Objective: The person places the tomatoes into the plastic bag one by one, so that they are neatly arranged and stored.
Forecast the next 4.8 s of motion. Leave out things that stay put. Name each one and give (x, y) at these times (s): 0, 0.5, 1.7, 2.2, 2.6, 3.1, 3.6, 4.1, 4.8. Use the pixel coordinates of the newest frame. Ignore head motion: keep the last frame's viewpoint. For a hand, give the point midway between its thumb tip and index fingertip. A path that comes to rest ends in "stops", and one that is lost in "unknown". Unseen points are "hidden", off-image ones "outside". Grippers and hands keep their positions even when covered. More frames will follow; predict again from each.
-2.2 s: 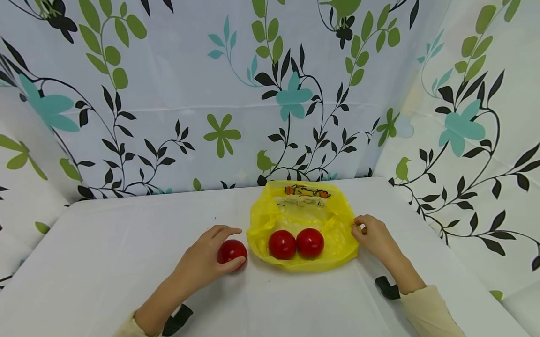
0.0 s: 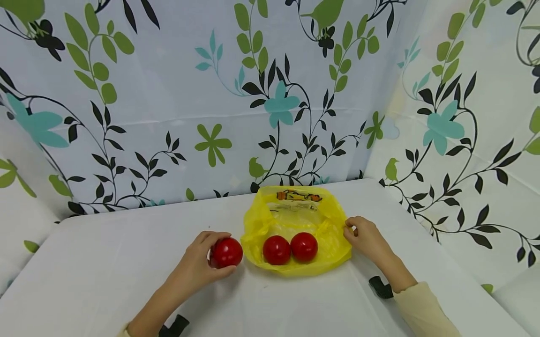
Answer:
red tomato: (227, 254) (235, 241) (260, 229) (271, 228) (276, 226) stops
left hand: (230, 250) (237, 241) (262, 228) (273, 227) (278, 224) stops

